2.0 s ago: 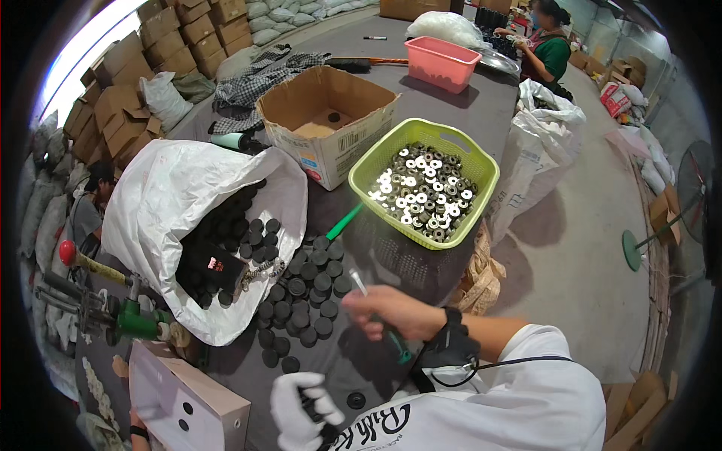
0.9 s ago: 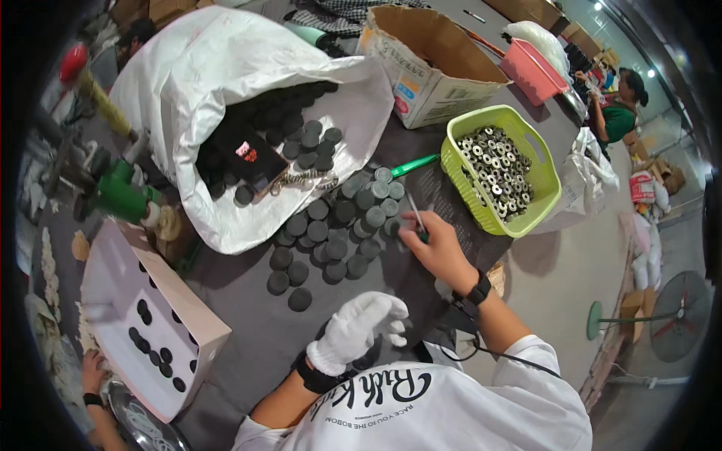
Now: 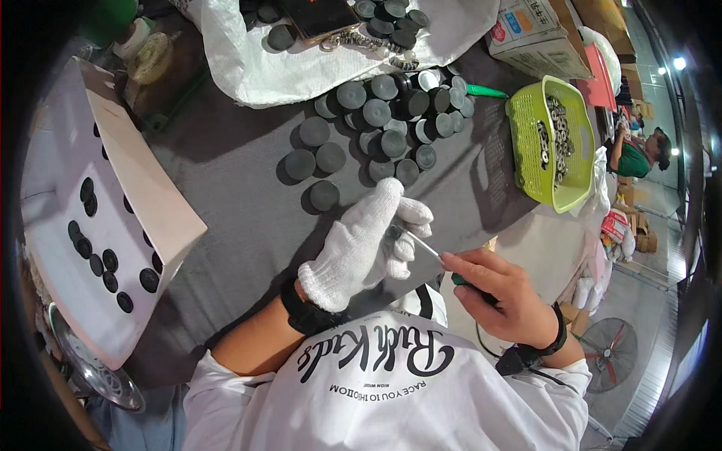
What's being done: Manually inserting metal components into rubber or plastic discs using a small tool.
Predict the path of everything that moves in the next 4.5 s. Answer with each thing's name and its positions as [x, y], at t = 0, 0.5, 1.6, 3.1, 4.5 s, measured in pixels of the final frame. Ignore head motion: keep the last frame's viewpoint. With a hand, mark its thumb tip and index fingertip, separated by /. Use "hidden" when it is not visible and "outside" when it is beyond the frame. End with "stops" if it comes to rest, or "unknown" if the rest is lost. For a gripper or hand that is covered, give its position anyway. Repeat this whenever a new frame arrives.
green-handled screwdriver: [449, 268] [442, 269] [417, 229] hidden [401, 234]
black plastic disc: [396, 229] [393, 244] hidden hidden hidden
left hand: [382, 177]/[420, 214] [397, 193]/[413, 248] [396, 197]/[408, 197] [439, 257]/[417, 256] [375, 198]/[396, 190]
right hand: [462, 292]/[445, 258] [470, 298]/[448, 269] [453, 259]/[432, 229] [468, 258]/[467, 247] [379, 239]/[382, 218]

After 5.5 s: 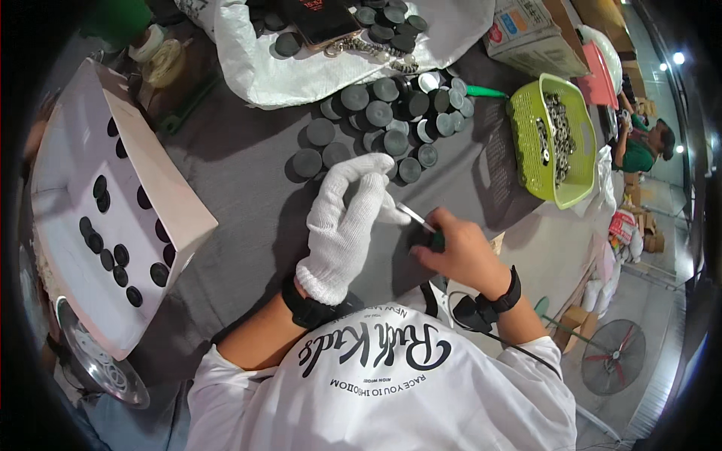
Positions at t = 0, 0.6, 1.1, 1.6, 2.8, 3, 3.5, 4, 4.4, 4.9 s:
green-handled screwdriver: [425, 228] [413, 185] [313, 79] [406, 138] [444, 249] [442, 255] [451, 255] [449, 242] [440, 239] [454, 253]
left hand: [370, 175]/[381, 164] [352, 159]/[402, 150] [373, 160]/[411, 175] [411, 203]/[426, 235] [374, 170]/[407, 195] [372, 171]/[405, 194] [404, 197]/[424, 224] [402, 202]/[425, 231] [410, 216]/[424, 239] [421, 252]/[419, 253]
right hand: [416, 256]/[426, 227] [399, 199]/[387, 171] [272, 140]/[279, 70] [390, 152]/[409, 121] [456, 273]/[440, 241] [456, 278]/[439, 247] [458, 272]/[442, 241] [479, 275]/[446, 240] [472, 263]/[443, 241] [469, 277]/[455, 267]

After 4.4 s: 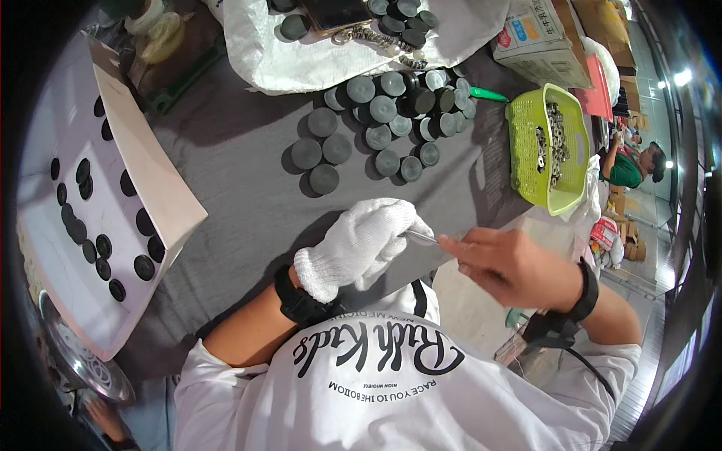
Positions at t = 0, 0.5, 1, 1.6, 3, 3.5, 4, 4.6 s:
green-handled screwdriver: [438, 240] [451, 255] [428, 246] [390, 222] [440, 251] [392, 219] [399, 211] [408, 201]
black plastic disc: hidden hidden hidden hidden [393, 223] hidden hidden [393, 204]
left hand: [409, 216]/[421, 240] [418, 253]/[416, 253] [381, 190]/[398, 220] [381, 181]/[397, 206] [388, 181]/[422, 216] [372, 173]/[388, 195] [378, 184]/[378, 178] [376, 177]/[408, 189]
right hand: [468, 266]/[441, 243] [465, 280]/[452, 269] [447, 275]/[422, 240] [438, 266]/[400, 222] [450, 265]/[424, 242] [430, 255]/[407, 209] [394, 250]/[385, 198] [387, 223]/[388, 203]

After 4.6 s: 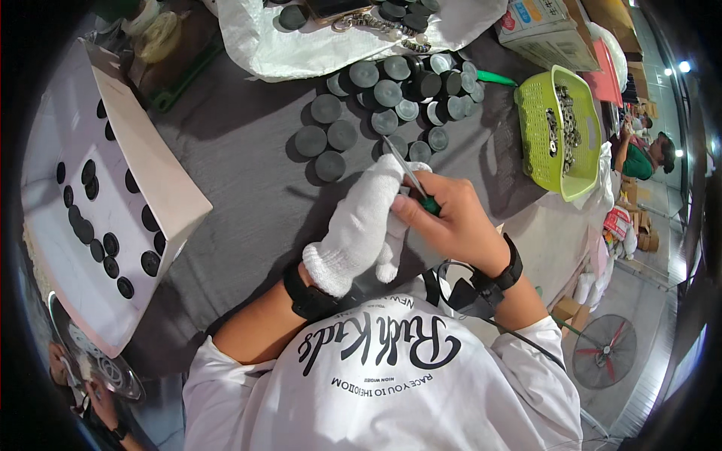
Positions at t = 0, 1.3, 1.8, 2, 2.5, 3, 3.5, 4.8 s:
green-handled screwdriver: [417, 187] [450, 223] [435, 226] [442, 234] [447, 257] [446, 155] [438, 214] [471, 175]
black plastic disc: [403, 192] [390, 200] hidden hidden hidden [390, 207] hidden hidden
black plastic disc: [420, 152] [420, 152] [420, 152] [420, 152] [420, 152] [420, 152] [420, 152] [400, 218]
black plastic disc: [438, 139] [438, 139] [438, 139] [438, 139] [438, 139] [438, 139] [438, 139] [439, 176]
left hand: [384, 163]/[417, 177] [381, 157]/[418, 186] [389, 156]/[420, 194] [425, 198]/[437, 212] [443, 275]/[431, 269] [425, 201]/[432, 211] [421, 214]/[430, 198] [407, 178]/[427, 185]
right hand: [396, 210]/[397, 190] [464, 251]/[451, 210] [459, 259]/[442, 220] [459, 252]/[457, 234] [480, 245]/[483, 237] [471, 172]/[484, 149] [419, 227]/[418, 208] [435, 191]/[455, 172]

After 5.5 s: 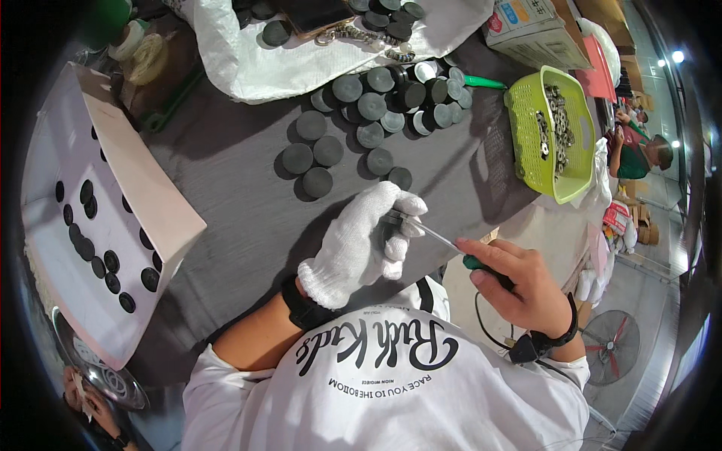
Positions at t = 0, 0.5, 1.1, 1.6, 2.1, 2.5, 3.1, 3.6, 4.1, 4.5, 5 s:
green-handled screwdriver: [463, 255] [448, 266] [458, 236] [464, 216] [471, 215] [432, 235] [444, 248] [460, 249] [444, 190] [443, 215] [493, 214]
black plastic disc: [390, 223] hidden hidden [389, 200] [429, 206] hidden hidden hidden hidden hidden hidden
left hand: [385, 183]/[414, 208] [403, 197]/[417, 216] [407, 202]/[416, 221] [375, 177]/[415, 190] [380, 182]/[411, 199] [380, 184]/[413, 188] [390, 188]/[420, 230] [432, 282]/[423, 267] [445, 230]/[432, 230] [417, 189]/[427, 199] [425, 195]/[434, 196]
right hand: [479, 277]/[463, 242] [462, 281]/[443, 255] [482, 261]/[447, 231] [458, 242]/[460, 209] [436, 218]/[446, 206] [409, 234]/[421, 213] [460, 271]/[443, 237] [479, 245]/[485, 242] [451, 175]/[456, 171] [413, 225]/[426, 227] [503, 163]/[491, 177]

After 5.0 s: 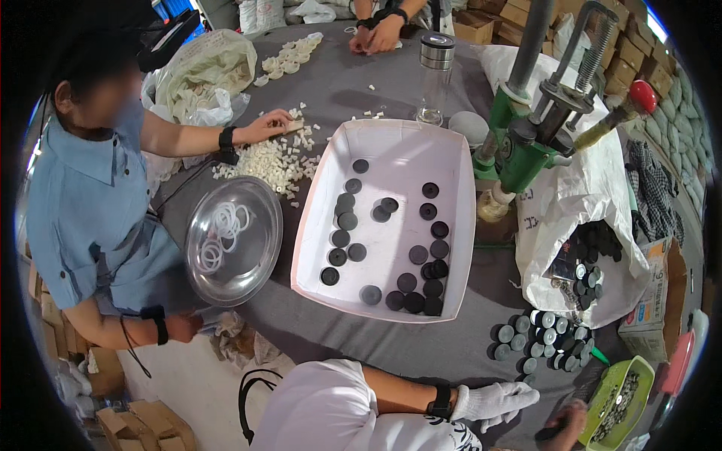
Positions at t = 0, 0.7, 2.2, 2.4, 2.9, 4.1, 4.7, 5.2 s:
green-handled screwdriver: [549, 432] [570, 348] [564, 344] [563, 344] [563, 344] [554, 347] [559, 347] [561, 342]
right hand: [577, 404]/[565, 409] [564, 346]/[567, 342] [559, 336]/[557, 339] unknown

